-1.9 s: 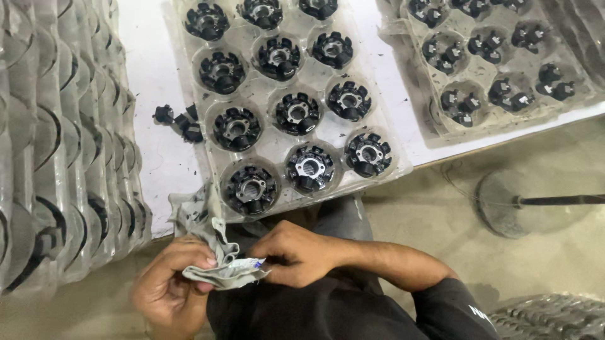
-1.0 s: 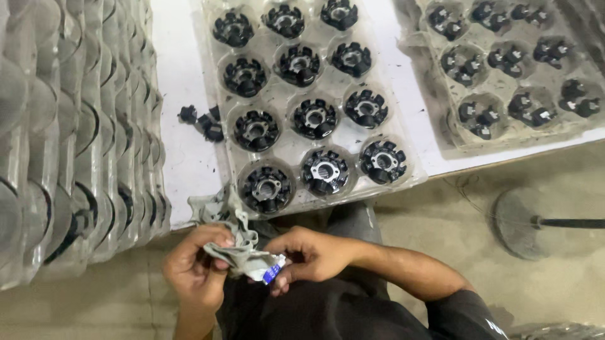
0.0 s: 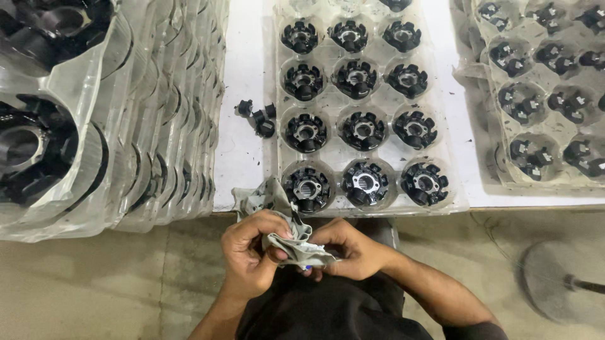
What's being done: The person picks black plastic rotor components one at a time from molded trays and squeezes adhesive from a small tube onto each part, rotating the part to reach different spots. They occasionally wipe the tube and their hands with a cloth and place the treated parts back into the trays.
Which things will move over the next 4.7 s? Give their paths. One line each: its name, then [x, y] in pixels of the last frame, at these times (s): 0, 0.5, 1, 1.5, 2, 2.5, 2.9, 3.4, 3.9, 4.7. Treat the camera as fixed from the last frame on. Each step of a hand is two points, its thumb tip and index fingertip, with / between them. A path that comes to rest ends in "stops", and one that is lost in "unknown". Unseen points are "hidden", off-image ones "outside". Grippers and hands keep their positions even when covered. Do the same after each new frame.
gray stained cloth: [284, 229] [293, 232] [283, 236] [286, 242] [289, 238] [288, 237] [278, 229] [274, 226] [273, 222] [312, 54]
small adhesive tube: [307, 267] [309, 268] [312, 269] [310, 277] [311, 242] [308, 240] [304, 237] [307, 236] [308, 229] [455, 135]
left hand: [287, 243]/[284, 236] [292, 245]/[292, 240] [271, 237]/[273, 229] [276, 252]/[276, 244] [294, 258]/[287, 254] [285, 252]/[285, 251] [278, 242]/[271, 237] [268, 242]/[271, 235] [262, 231]/[262, 227] [312, 93]/[307, 62]
right hand: [320, 268]/[305, 263] [310, 264]/[301, 260] [316, 275]/[323, 264] [316, 276]/[319, 264] [316, 249]/[309, 235] [307, 248]/[310, 230] [307, 252]/[314, 240] [309, 239]/[306, 222] [310, 236]/[310, 217] [472, 136]/[453, 127]

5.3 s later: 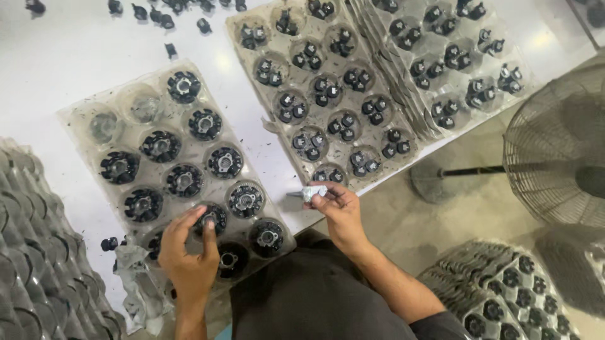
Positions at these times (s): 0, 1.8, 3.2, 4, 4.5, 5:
small adhesive tube: [311, 193] [442, 76] [371, 104] [377, 106] [376, 99] [378, 97]
small black plastic rotor part: hidden hidden [343, 122] [345, 122] [352, 119] [355, 118]
right hand: [317, 199]/[312, 186] [449, 75]/[443, 71] [370, 107]/[376, 96] [377, 108]/[381, 98] [375, 104]/[382, 93] [376, 103]/[385, 90]

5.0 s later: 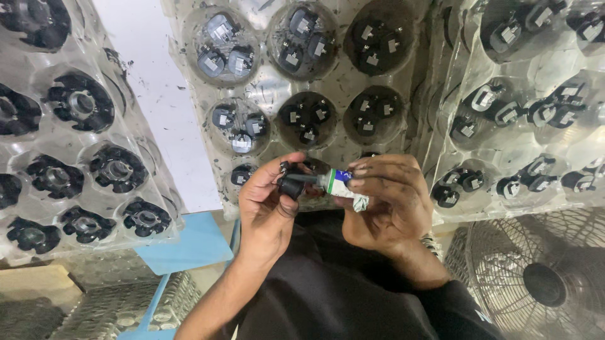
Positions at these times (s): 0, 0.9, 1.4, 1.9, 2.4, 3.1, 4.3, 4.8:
small adhesive tube: [340, 183] [393, 185] [435, 190] [434, 169] [415, 161] [273, 337] outside outside
small black plastic rotor part: [291, 181] [260, 45] hidden hidden hidden hidden hidden hidden
small black plastic rotor part: hidden hidden hidden hidden outside [182, 302] outside [109, 336]
left hand: [289, 202]/[296, 157] [275, 68]/[246, 28] unknown
right hand: [335, 184]/[358, 183] [394, 191]/[417, 182] [438, 199]/[458, 190] [452, 177]/[465, 156] [421, 173]/[445, 156] [275, 338]/outside outside outside

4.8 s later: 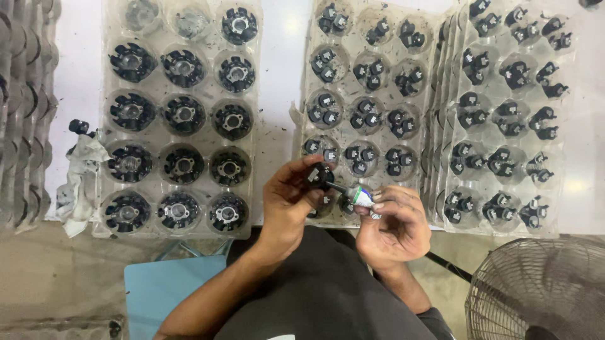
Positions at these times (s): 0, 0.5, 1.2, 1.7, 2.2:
small adhesive tube: [360, 197] [364, 199] [364, 188] [467, 194] [493, 178]
small black plastic rotor part: [320, 176] [333, 190] [327, 180] [364, 62] [377, 15]
left hand: [324, 190]/[318, 160] [325, 202]/[335, 175] [318, 187]/[338, 171] [367, 69]/[363, 53] [369, 16]/[373, 9]
right hand: [363, 198]/[382, 205] [364, 199]/[383, 212] [367, 191]/[382, 199] [463, 199]/[488, 204] [491, 185]/[510, 185]

